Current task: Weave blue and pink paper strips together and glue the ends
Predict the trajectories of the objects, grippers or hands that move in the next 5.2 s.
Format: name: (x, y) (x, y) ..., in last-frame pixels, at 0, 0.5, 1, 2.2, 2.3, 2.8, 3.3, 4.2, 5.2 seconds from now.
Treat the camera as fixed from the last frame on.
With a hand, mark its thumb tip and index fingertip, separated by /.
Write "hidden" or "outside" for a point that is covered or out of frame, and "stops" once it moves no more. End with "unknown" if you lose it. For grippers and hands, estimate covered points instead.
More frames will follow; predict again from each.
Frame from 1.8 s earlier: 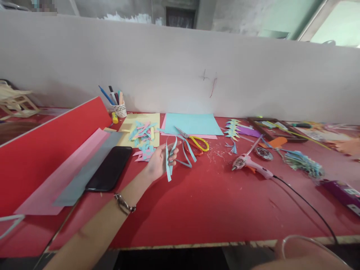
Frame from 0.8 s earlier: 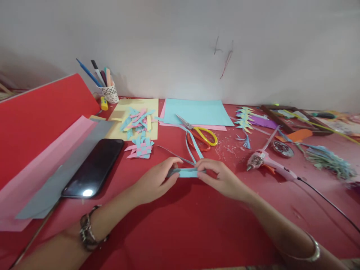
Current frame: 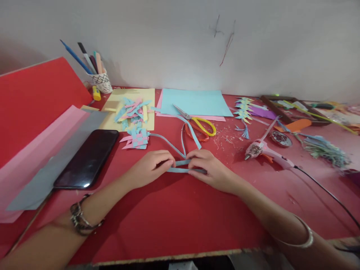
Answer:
light blue paper strip: (179, 167) (182, 166) (180, 161) (183, 161) (183, 161) (188, 159) (188, 156) (182, 143) (184, 165)
left hand: (172, 161)/(174, 169) (175, 167)/(172, 168) (171, 162)/(170, 156) (174, 161)/(174, 155) (173, 158)/(174, 153) (172, 156)/(174, 149) (166, 150)/(169, 146) (158, 142)/(158, 138) (179, 164)/(182, 155)
right hand: (187, 171)/(189, 175) (195, 165)/(196, 170) (194, 165)/(198, 170) (192, 168)/(197, 173) (192, 168)/(197, 173) (192, 166)/(196, 163) (195, 165)/(195, 166) (204, 145)/(202, 148) (188, 167)/(187, 172)

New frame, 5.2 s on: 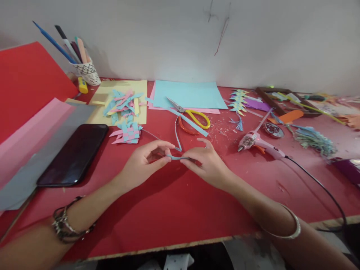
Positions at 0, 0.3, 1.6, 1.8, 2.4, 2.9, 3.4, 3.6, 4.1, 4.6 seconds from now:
light blue paper strip: (177, 158) (176, 157) (175, 139) (174, 138) (173, 137) (172, 137) (168, 139) (166, 153) (152, 144) (152, 144)
light blue paper strip: (184, 119) (184, 119) (184, 119) (184, 119) (184, 119) (184, 119) (184, 119) (184, 119) (184, 119) (173, 109)
left hand: (171, 157)/(174, 148) (170, 156)/(172, 159) (150, 137)/(152, 143) (149, 136)/(150, 142) (147, 135)/(148, 139) (145, 133)/(146, 138) (139, 130)/(136, 138) (125, 121)/(127, 136) (159, 150)/(163, 148) (157, 153)/(169, 145)
right hand: (180, 160)/(180, 165) (179, 160)/(182, 168) (196, 140)/(195, 142) (196, 140)/(195, 145) (197, 137)/(197, 145) (199, 140)/(205, 153) (197, 145)/(206, 157) (192, 149)/(200, 162) (186, 154)/(200, 163) (175, 115)/(175, 113)

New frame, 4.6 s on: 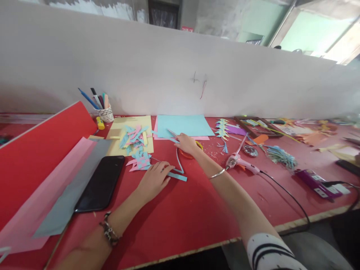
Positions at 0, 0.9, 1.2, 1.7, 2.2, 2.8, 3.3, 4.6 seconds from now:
light blue paper strip: (173, 140) (184, 147) (185, 166) (170, 192) (177, 187) (177, 171) (170, 177) (174, 175)
left hand: (165, 176)/(173, 169) (168, 161)/(175, 154) (183, 178)/(186, 182) (178, 178)/(184, 186) (178, 194)/(175, 200) (167, 172)/(165, 176) (174, 179)/(172, 184) (170, 173)/(170, 177)
right hand: (175, 144)/(175, 142) (181, 138)/(175, 136) (186, 155)/(180, 154) (184, 168)/(173, 166) (177, 193)/(169, 188) (184, 170)/(187, 175) (174, 180)/(173, 184) (178, 178)/(180, 185)

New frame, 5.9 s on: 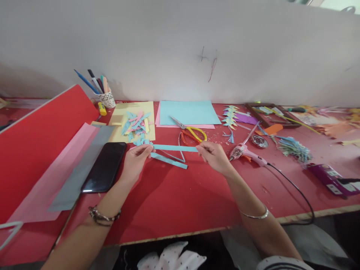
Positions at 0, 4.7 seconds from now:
light blue paper strip: (175, 148) (205, 147)
long pink paper sheet: (56, 170) (104, 162)
left hand: (153, 147)/(154, 149) (69, 172)/(72, 174)
right hand: (196, 147)/(203, 157) (192, 142)/(183, 136)

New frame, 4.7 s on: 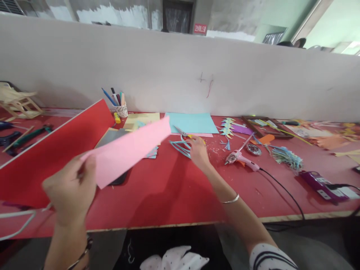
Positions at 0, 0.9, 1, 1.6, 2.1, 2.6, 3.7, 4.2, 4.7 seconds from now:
light blue paper strip: (186, 150) (186, 150) (186, 150) (224, 178) (239, 142) (186, 147) (178, 141) stops
long pink paper sheet: (128, 151) (160, 169) (162, 170) (152, 189) (151, 194) (155, 195) (169, 195) (169, 190) (188, 187)
left hand: (103, 158)/(101, 162) (128, 170)/(129, 161) (135, 174)/(138, 162) (132, 183)/(142, 177) (138, 190)/(145, 184) (144, 192)/(152, 185) (166, 183)/(165, 192) (161, 182)/(157, 192) (135, 178)/(131, 187)
right hand: (192, 147)/(184, 142) (189, 161)/(184, 166) (187, 164)/(183, 169) (226, 181)/(224, 184) (233, 138)/(231, 137) (196, 135)/(193, 138) (177, 185)/(177, 190) (201, 174)/(199, 172) (205, 180)/(208, 189)

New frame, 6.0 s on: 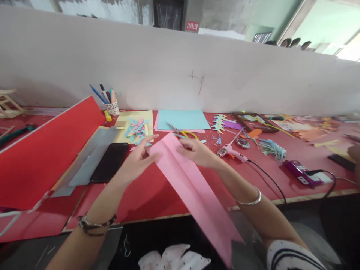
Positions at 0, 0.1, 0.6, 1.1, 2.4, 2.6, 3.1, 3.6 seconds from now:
left hand: (161, 151)/(158, 136) (162, 147)/(159, 134) (166, 158)/(170, 155) (171, 159)/(171, 154) (179, 172)/(177, 160) (177, 175)/(178, 164) (185, 180)/(180, 164) (188, 185)/(179, 167)
right hand: (176, 148)/(184, 153) (177, 145)/(185, 151) (177, 150)/(176, 153) (176, 152)/(174, 152) (180, 164)/(182, 149) (183, 164)/(179, 150) (187, 163)/(183, 153) (188, 171)/(183, 156)

